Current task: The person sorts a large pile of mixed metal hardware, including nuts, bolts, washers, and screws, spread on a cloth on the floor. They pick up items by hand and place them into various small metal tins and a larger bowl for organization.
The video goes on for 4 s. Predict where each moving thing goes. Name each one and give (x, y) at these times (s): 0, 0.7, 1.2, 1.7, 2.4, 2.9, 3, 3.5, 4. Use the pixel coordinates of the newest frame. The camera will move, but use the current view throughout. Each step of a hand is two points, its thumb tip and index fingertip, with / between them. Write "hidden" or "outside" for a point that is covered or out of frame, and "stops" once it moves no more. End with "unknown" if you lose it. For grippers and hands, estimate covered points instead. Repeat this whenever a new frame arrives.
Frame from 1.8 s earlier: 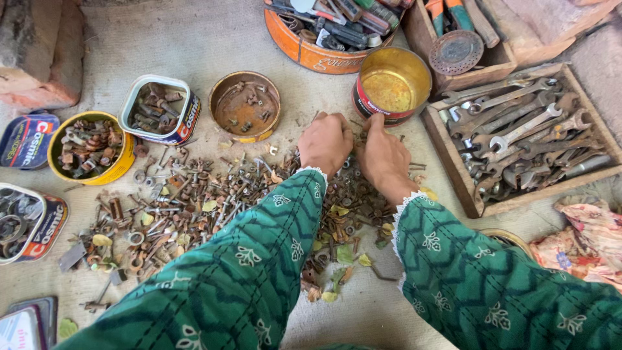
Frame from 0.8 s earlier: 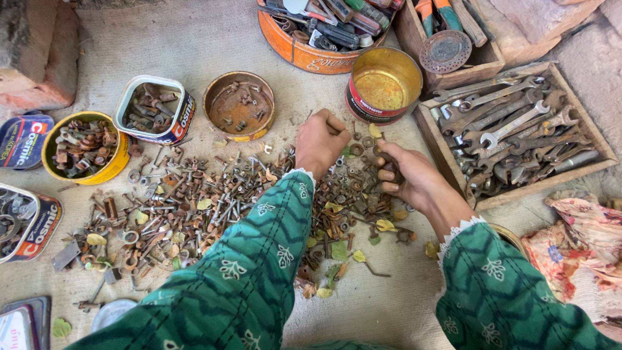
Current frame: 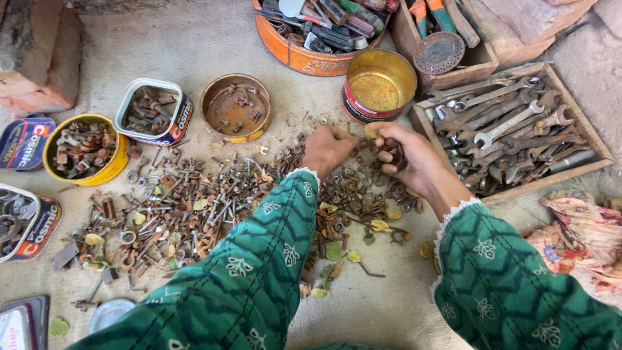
handful of rusty washers: (395, 154) (398, 156) (401, 157) (384, 163) (386, 161) (398, 161) (400, 161) (413, 161) hidden
left hand: (355, 140)/(350, 141) (356, 160)/(346, 149) (356, 157)/(347, 148) (389, 143)/(384, 135) (381, 157)/(380, 152) (336, 123)/(331, 113) (348, 132)/(350, 122) (346, 131)/(342, 128) (337, 152)/(338, 152)
right hand: (385, 129)/(372, 127) (369, 136)/(367, 139) (412, 127)/(396, 133) (399, 125)/(380, 135) (406, 122)/(369, 133) (374, 145)/(371, 133) (372, 160)/(369, 146) (413, 136)/(409, 144) (390, 155)/(394, 160)

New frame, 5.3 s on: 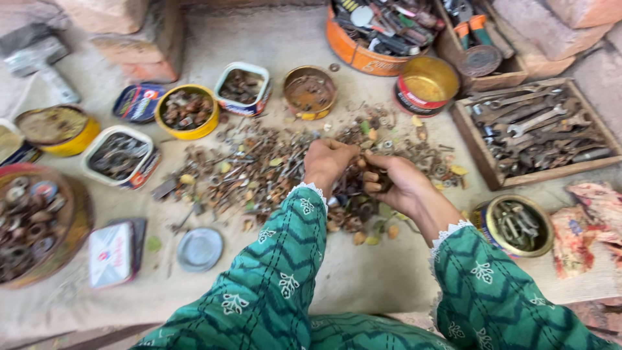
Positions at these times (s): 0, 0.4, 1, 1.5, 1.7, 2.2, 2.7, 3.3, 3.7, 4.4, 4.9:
handful of rusty washers: (379, 180) (240, 209) hidden hidden hidden hidden hidden hidden hidden hidden hidden
left hand: (355, 152)/(347, 155) (201, 182)/(197, 188) (17, 187)/(51, 190) (112, 143)/(127, 134) (122, 127)/(138, 119) (65, 129)/(60, 143) (77, 130)/(70, 128) (123, 150)/(86, 142) (172, 178)/(157, 177) (217, 189)/(209, 195) (224, 187)/(216, 187)
right hand: (368, 155)/(363, 161) (221, 189)/(214, 193) (47, 155)/(56, 180) (95, 161)/(111, 164) (118, 134)/(122, 139) (114, 118)/(121, 123) (115, 107)/(120, 111) (221, 166)/(231, 160) (242, 156)/(245, 161) (269, 102)/(266, 107) (271, 192)/(273, 186)

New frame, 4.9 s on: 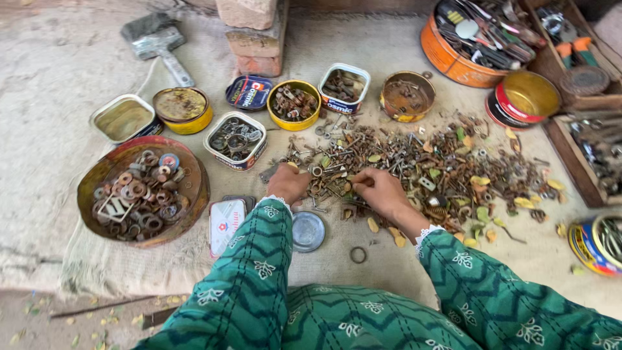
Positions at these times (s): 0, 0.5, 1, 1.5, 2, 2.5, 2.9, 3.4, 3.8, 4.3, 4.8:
handful of rusty nuts and fittings: hidden hidden hidden hidden hidden hidden (381, 193) (383, 208) (381, 210) (377, 215) hidden
left hand: (307, 176)/(296, 176) (300, 190)/(299, 180) (274, 180)/(267, 169) (274, 184)/(257, 170) (336, 197)/(341, 195) (388, 222)/(382, 213) (382, 191)/(382, 188) (380, 193)/(386, 193) (385, 201)/(387, 190) (376, 199)/(386, 201) (403, 217)/(389, 213)
right hand: (354, 186)/(354, 180) (358, 214)/(361, 201) (348, 216)/(353, 207) (344, 222)/(346, 213) (392, 223)/(391, 216) (399, 234)/(410, 224) (449, 213)/(442, 212) (464, 216)/(456, 212) (435, 216)/(428, 218) (426, 218)/(431, 217) (438, 217)/(441, 222)

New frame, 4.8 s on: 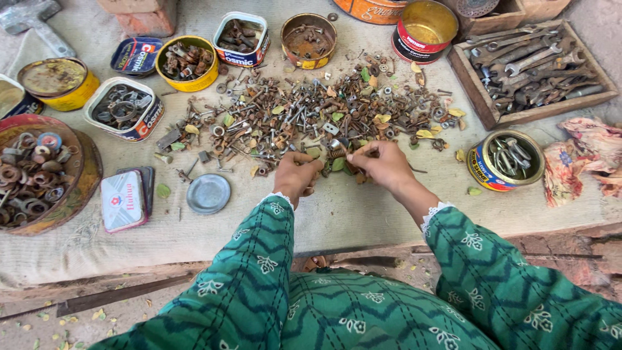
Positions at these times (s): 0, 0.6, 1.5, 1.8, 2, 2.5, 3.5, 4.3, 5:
handful of rusty nuts and fittings: hidden hidden hidden (283, 158) (261, 148) (229, 122) (119, 139) (91, 147) hidden
few long bolts: hidden (375, 155) (339, 128) (327, 118) (305, 111) (259, 114) (163, 121) (127, 125) (134, 130)
left hand: (323, 162)/(312, 162) (334, 176)/(318, 174) (312, 156)/(301, 152) (277, 138)/(283, 144) (257, 132)/(264, 133) (225, 100)/(229, 105) (99, 121)/(118, 118) (57, 130)/(79, 120) (90, 132)/(91, 124)
right hand: (352, 156)/(356, 160) (378, 144)/(368, 142) (342, 136)/(350, 139) (332, 108)/(326, 122) (313, 103)/(308, 115) (281, 50)/(272, 61) (171, 115)/(181, 123) (133, 117)/(151, 126) (142, 121)/(158, 128)

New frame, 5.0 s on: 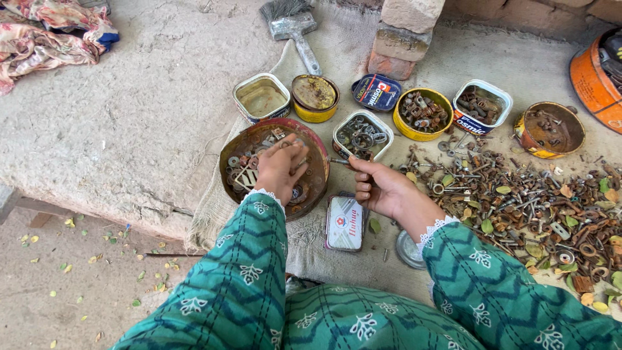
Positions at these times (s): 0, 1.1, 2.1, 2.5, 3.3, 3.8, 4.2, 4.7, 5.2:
round rusty tin lid: (314, 92) (314, 92) (314, 92) (314, 92) (314, 92) (314, 92) (314, 92) (307, 85) (370, 79)
few long bolts: (340, 161) (432, 152) (435, 155) (379, 148) (374, 137) (352, 143) hidden hidden hidden
left hand: (298, 147)/(295, 137) (427, 124)/(422, 115) (425, 115)/(425, 117) (296, 105)/(296, 108) (331, 120)/(340, 121) (347, 122)/(360, 129) (316, 110)/(326, 112) (278, 97)/(294, 106) (314, 82)/(322, 86)
right hand: (352, 158)/(361, 168) (447, 155)/(449, 165) (449, 157)/(442, 165) (390, 145)/(392, 158) (384, 103)/(359, 126) (365, 124)/(353, 128) (356, 112)/(351, 111) (307, 110)/(311, 105) (375, 83)/(377, 88)

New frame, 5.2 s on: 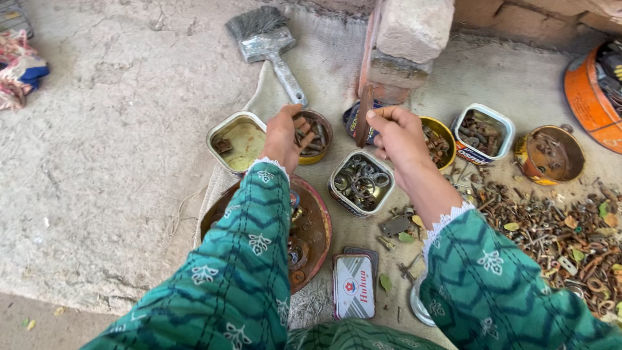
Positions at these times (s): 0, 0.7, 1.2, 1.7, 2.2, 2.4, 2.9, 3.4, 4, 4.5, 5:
round rusty tin lid: (364, 115) (295, 134) stops
left hand: (293, 106)/(301, 108) (259, 143)/(263, 144) (258, 177)/(271, 168) (292, 198)/(299, 192) (418, 204)/(422, 202) (443, 189)/(441, 189) (432, 176)/(431, 177) (455, 218)/(455, 217) (526, 284)/(515, 274) (520, 281)/(514, 272) (569, 286)/(568, 263)
right hand: (368, 113)/(370, 118) (303, 152)/(307, 147) (337, 175)/(322, 198) (323, 222)/(316, 213) (445, 245)/(431, 239) (473, 220)/(458, 222) (533, 146)/(519, 137) (544, 248)/(536, 240) (566, 285)/(567, 272) (595, 294)/(579, 277) outside

